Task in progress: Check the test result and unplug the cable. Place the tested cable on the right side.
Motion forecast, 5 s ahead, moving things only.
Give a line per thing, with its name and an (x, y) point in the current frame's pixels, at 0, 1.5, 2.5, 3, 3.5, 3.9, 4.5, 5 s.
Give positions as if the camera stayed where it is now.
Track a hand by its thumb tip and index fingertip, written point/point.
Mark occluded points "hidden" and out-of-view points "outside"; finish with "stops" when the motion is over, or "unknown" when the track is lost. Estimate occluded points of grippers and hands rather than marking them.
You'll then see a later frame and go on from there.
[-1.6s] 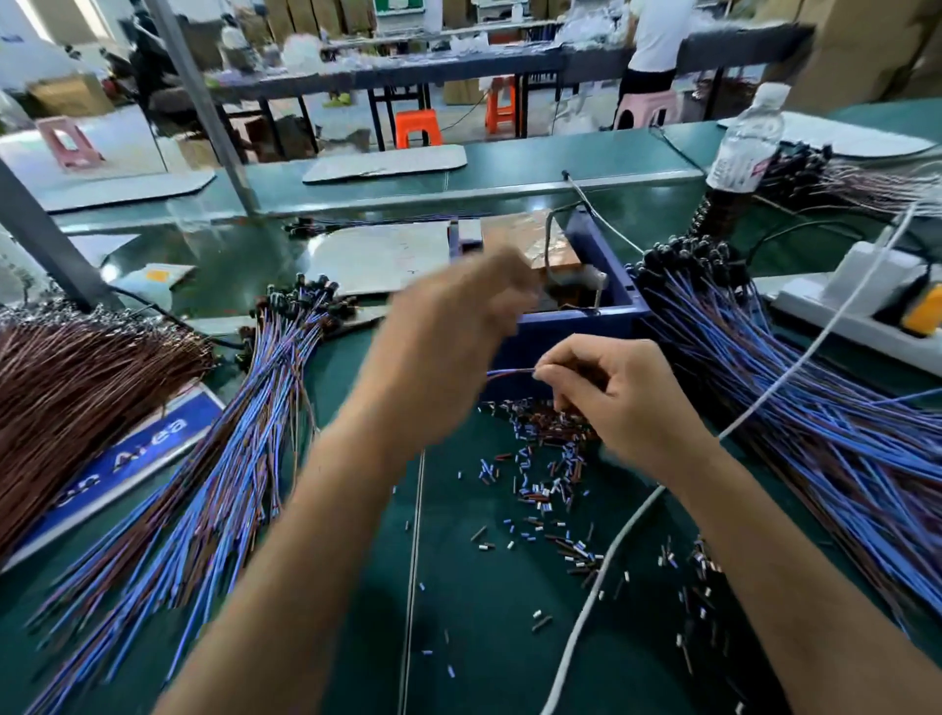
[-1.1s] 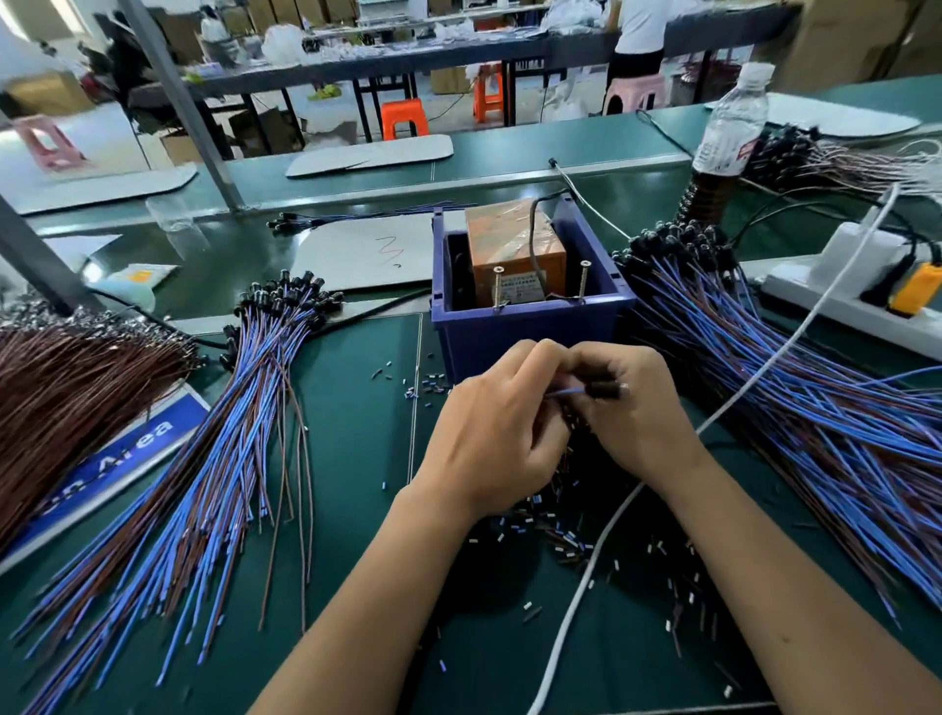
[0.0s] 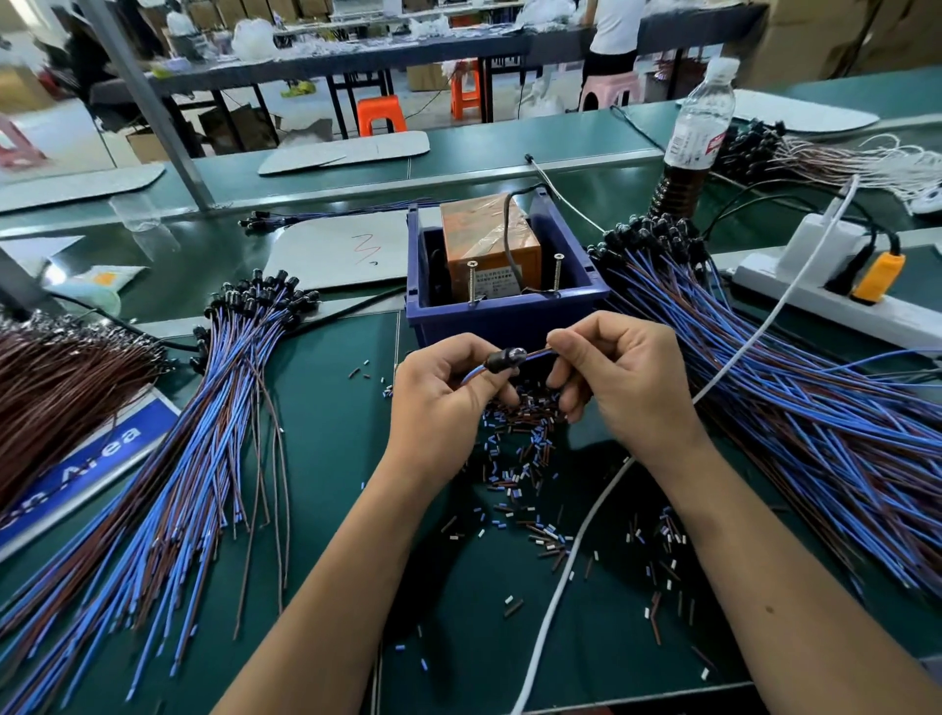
blue and brown cable with black indicator lamp: (508, 361) (515, 421) (514, 416) (760, 398) (877, 308) (764, 283) (744, 322) hidden
left hand: (506, 360)/(511, 377) (455, 326)/(449, 303) (434, 338)/(445, 309) (800, 356)/(808, 369) (812, 298)/(841, 286) (705, 230)/(750, 231) (706, 258)/(652, 260) (663, 346)/(673, 358)
right hand: (555, 331)/(555, 355) (581, 308)/(578, 316) (599, 311)/(589, 285) (875, 295)/(844, 273) (917, 303)/(924, 263) (790, 312)/(792, 313) (805, 353)/(805, 352) (714, 308)/(707, 308)

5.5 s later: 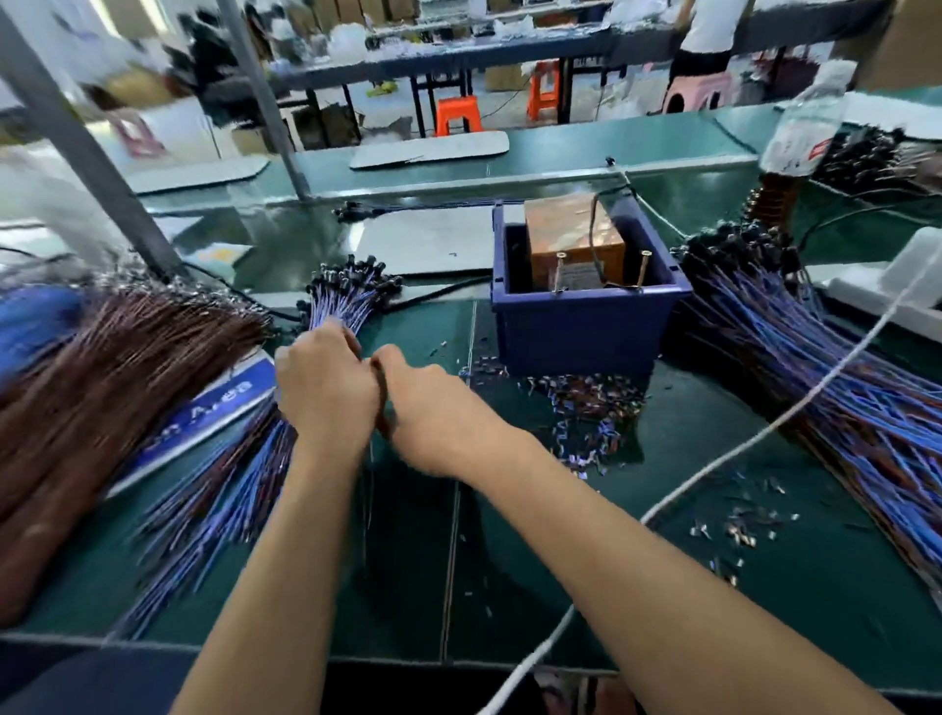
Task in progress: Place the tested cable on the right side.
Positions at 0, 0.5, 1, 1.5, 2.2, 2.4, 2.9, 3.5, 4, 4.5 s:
blue and brown cable with black indicator lamp: hidden hidden (382, 195) (450, 300) (583, 378) (581, 385) (576, 374) (542, 359) (563, 355) (561, 411)
left hand: (358, 355)/(352, 351) (340, 303)/(330, 312) (373, 208)/(388, 227) (276, 153)/(310, 180) (578, 362)/(574, 373) (574, 367)/(576, 374) (574, 372)/(580, 388) (546, 362)/(548, 389) (576, 350)/(580, 377) (523, 312)/(528, 298)
right hand: (397, 416)/(392, 380) (402, 395)/(393, 375) (414, 321)/(382, 361) (570, 343)/(575, 366) (601, 352)/(609, 361) (606, 347)/(612, 359) (602, 349)/(614, 378) (636, 335)/(643, 362) (588, 352)/(581, 356) (658, 304)/(660, 312)

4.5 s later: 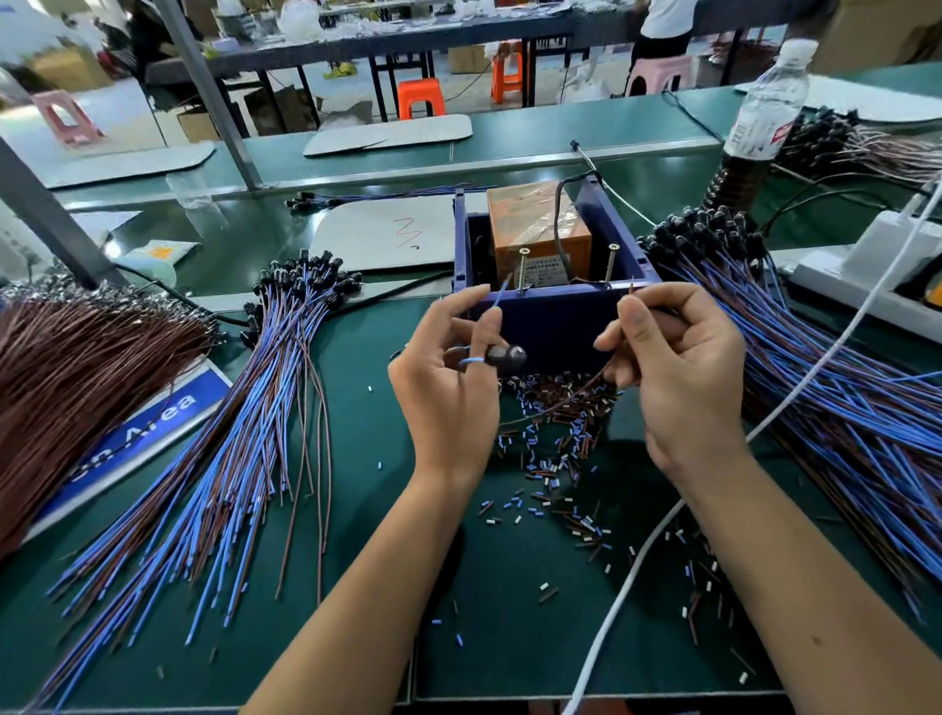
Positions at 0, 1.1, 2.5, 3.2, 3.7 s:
blue and brown cable with black indicator lamp: (530, 417) (543, 412) (725, 428) outside (883, 264)
left hand: (486, 313)/(490, 298) (498, 305)/(513, 308) (771, 370)/(766, 396) (907, 314)/(923, 305) (795, 236)/(788, 208)
right hand: (627, 300)/(628, 308) (653, 301)/(646, 274) (875, 322)/(856, 293) outside outside

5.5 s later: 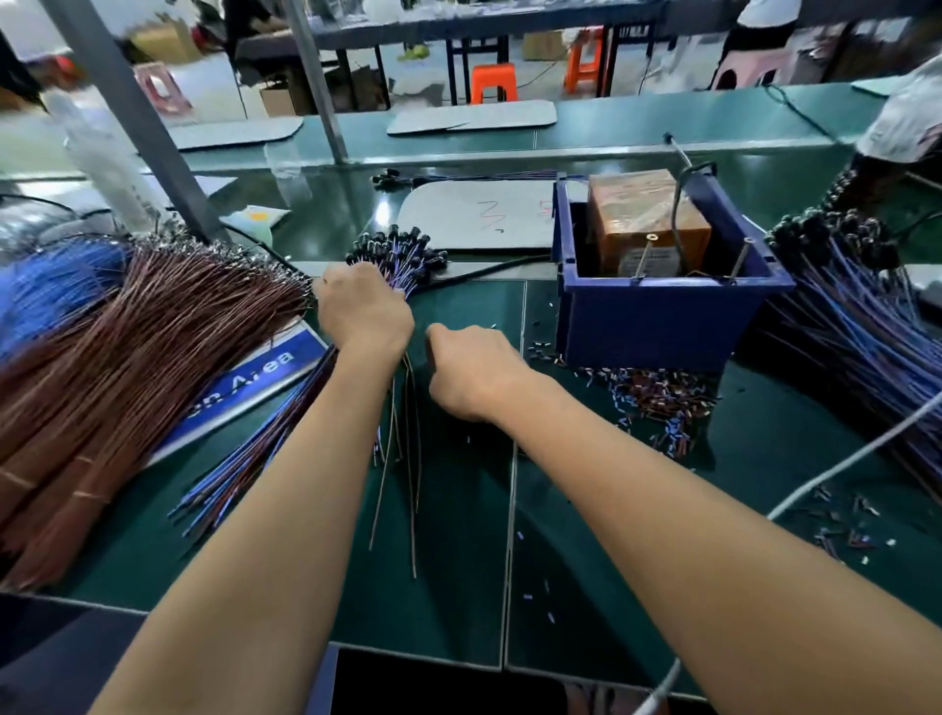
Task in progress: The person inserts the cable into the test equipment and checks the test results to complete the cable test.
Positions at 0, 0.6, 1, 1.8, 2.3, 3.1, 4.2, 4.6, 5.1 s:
blue and brown cable with black indicator lamp: hidden (514, 212) (647, 358) (640, 432) (623, 416) (620, 412) (641, 412) (665, 441) (653, 413)
right hand: (446, 367)/(443, 351) (544, 261)/(517, 303) (680, 351)/(680, 363) (683, 341)/(681, 358) (693, 338)/(695, 352) (703, 339)/(689, 338) (711, 334)/(692, 329) (748, 308)/(744, 319) (772, 294)/(759, 279)

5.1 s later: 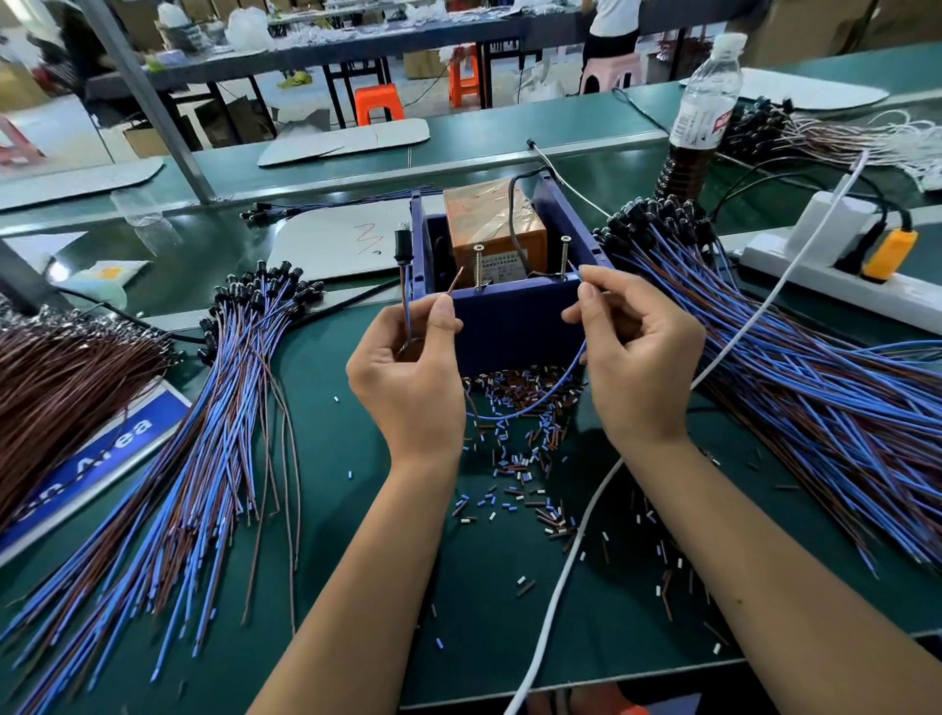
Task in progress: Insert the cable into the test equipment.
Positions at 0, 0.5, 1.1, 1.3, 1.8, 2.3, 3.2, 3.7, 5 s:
blue and brown cable with black indicator lamp: (515, 413) (513, 415) (536, 414) (625, 400) outside (789, 267) hidden hidden hidden
left hand: (442, 302)/(448, 307) (450, 301)/(460, 309) (468, 298)/(475, 304) (632, 288)/(636, 303) (842, 289)/(864, 284) (731, 214)/(747, 210) (434, 360)/(419, 397) (260, 334)/(259, 308) (529, 267)/(519, 290)
right hand: (596, 283)/(586, 272) (590, 286)/(580, 270) (619, 292)/(610, 274) (732, 291)/(724, 276) outside (817, 291)/(818, 267) (444, 383)/(441, 377) (311, 414)/(322, 398) (545, 338)/(546, 359)

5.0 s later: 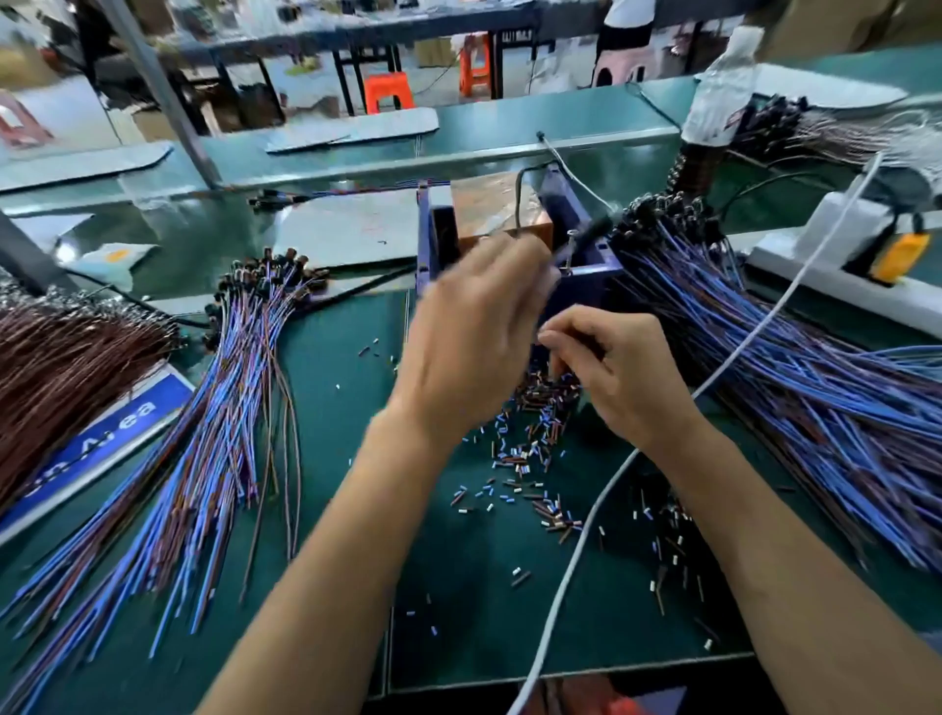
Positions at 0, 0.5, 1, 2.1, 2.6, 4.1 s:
blue and brown cable with black indicator lamp: (556, 273) (556, 357) (530, 339) (499, 321) (530, 317) (526, 391)
left hand: (533, 260)/(522, 284) (567, 352)/(549, 345) (524, 339)/(523, 354) (520, 316)/(527, 329) (484, 308)/(497, 316) (457, 314)/(476, 300)
right hand: (547, 333)/(548, 353) (552, 346)/(554, 348) (570, 315)/(574, 343) (575, 308)/(574, 309) (606, 288)/(591, 302) (598, 281)/(585, 261)

